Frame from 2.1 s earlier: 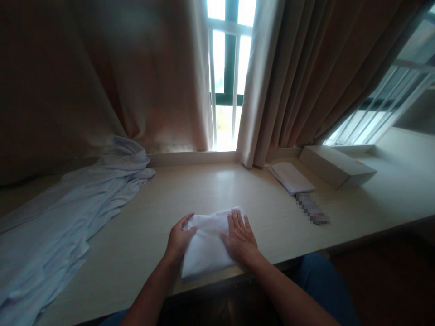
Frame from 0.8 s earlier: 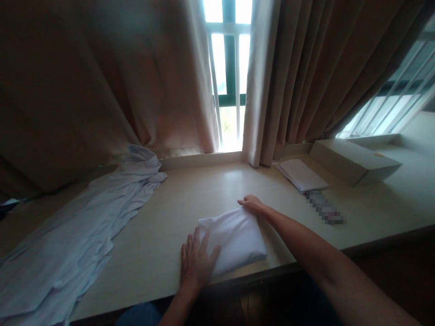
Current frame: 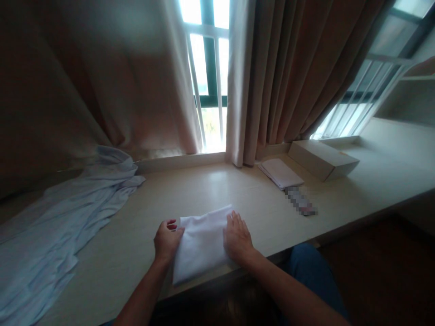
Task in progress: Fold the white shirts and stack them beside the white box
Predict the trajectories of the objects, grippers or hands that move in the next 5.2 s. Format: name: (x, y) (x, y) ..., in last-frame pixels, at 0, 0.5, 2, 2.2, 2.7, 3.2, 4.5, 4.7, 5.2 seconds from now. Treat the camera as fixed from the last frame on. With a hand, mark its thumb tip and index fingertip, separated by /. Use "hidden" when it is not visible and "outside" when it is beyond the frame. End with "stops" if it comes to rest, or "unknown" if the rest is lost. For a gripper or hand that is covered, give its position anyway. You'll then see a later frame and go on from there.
folded white shirt: (204, 243) (203, 242) (203, 244) (204, 243) (207, 243) (207, 243) (211, 243) stops
left hand: (182, 226)/(174, 221) (179, 230)/(177, 223) (184, 229)/(174, 229) (184, 229)/(176, 225) (181, 238)/(176, 223) (197, 247)/(195, 231) (197, 249)/(189, 234) stops
right hand: (226, 230)/(229, 216) (220, 235)/(224, 219) (216, 234)/(224, 217) (219, 236)/(226, 218) (196, 252)/(200, 230) (199, 254)/(200, 233) (230, 266)/(223, 260) (252, 253)/(249, 240) (250, 247)/(245, 237)

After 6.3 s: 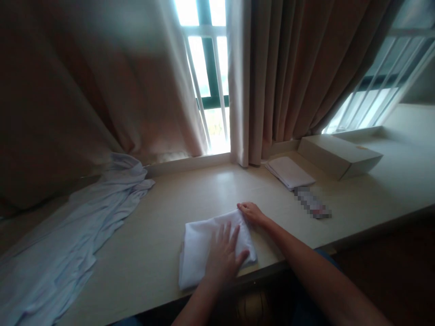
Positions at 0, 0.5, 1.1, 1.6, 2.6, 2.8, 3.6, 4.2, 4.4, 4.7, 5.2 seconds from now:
right hand: (238, 204)/(239, 214) (233, 202)/(236, 210) (222, 230)/(228, 219) (219, 232)/(224, 217) (208, 234)/(208, 223) (209, 234)/(209, 222) (209, 235)/(210, 222) (222, 250)/(224, 232) (238, 252)/(239, 231) stops

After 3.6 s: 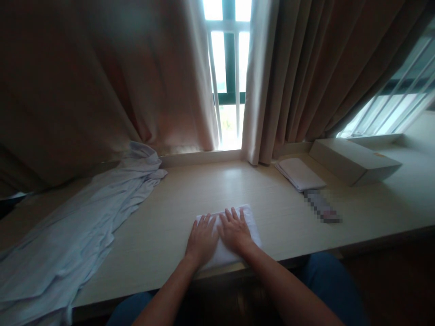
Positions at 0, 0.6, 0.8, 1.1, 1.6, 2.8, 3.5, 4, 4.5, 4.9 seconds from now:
folded white shirt: (224, 237) (227, 240) (229, 240) (228, 239) (224, 241) (237, 264) (228, 253) (230, 248) stops
left hand: (216, 231)/(216, 218) (217, 233)/(218, 220) (218, 233)/(219, 220) (208, 233)/(205, 220) (200, 257)/(192, 250) (200, 269)/(200, 252) (201, 238)/(198, 233) (195, 237)/(196, 232) (202, 250)/(196, 232) (197, 240)/(195, 240)
right hand: (220, 225)/(221, 214) (232, 241)/(234, 225) (246, 244)/(248, 225) (244, 242)/(246, 224) (245, 243)/(246, 225) (275, 251)/(274, 241) (241, 234)/(244, 219) (199, 273)/(209, 259) (204, 255)/(202, 257) (199, 266)/(199, 272)

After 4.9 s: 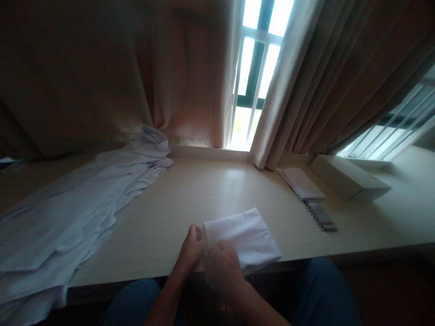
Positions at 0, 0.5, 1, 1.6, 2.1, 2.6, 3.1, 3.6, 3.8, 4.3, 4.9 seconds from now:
folded white shirt: (239, 244) (238, 244) (233, 240) (234, 238) stops
left hand: (209, 231)/(205, 231) (208, 230)/(207, 235) (204, 223)/(202, 228) (207, 223)/(204, 225) (208, 250)/(201, 256) (213, 263)/(204, 278) (216, 269)/(209, 282) (245, 236)/(240, 222) (244, 241)/(240, 221) (239, 245)/(236, 224) (236, 240)/(229, 220)
right hand: (211, 256)/(210, 262) (230, 279)/(228, 255) (273, 250)/(268, 239) (272, 247)/(269, 242) (271, 245)/(268, 236) (274, 243)/(270, 234) (272, 242)/(270, 233) (272, 242)/(270, 230) (273, 243)/(270, 230) (256, 233)/(255, 215) (249, 214)/(248, 207)

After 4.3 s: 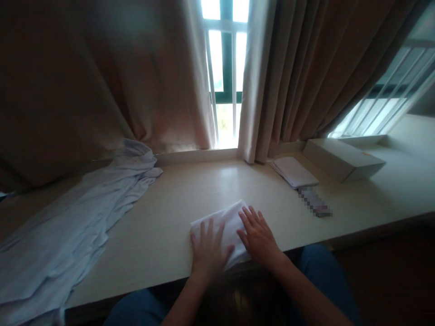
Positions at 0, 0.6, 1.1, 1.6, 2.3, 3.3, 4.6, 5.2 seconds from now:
right hand: (243, 232)/(241, 214) (235, 213)/(236, 206) (238, 196)/(242, 203) (227, 217)/(232, 203) (234, 232)/(237, 214) (251, 261)/(246, 243) (257, 214)/(258, 205) (235, 245)/(234, 227)

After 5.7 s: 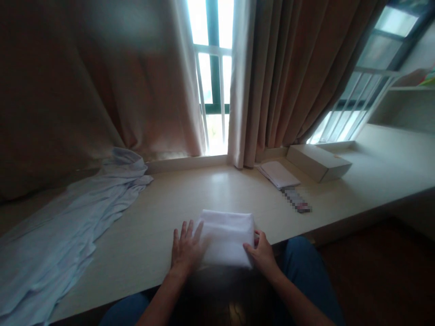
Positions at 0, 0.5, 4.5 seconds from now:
folded white shirt: (225, 238) (222, 252) (276, 168)
left hand: (208, 237)/(202, 223) (219, 280)/(222, 278) (198, 235)/(196, 229)
right hand: (247, 243)/(255, 231) (248, 265)/(245, 264) (285, 176)/(288, 173)

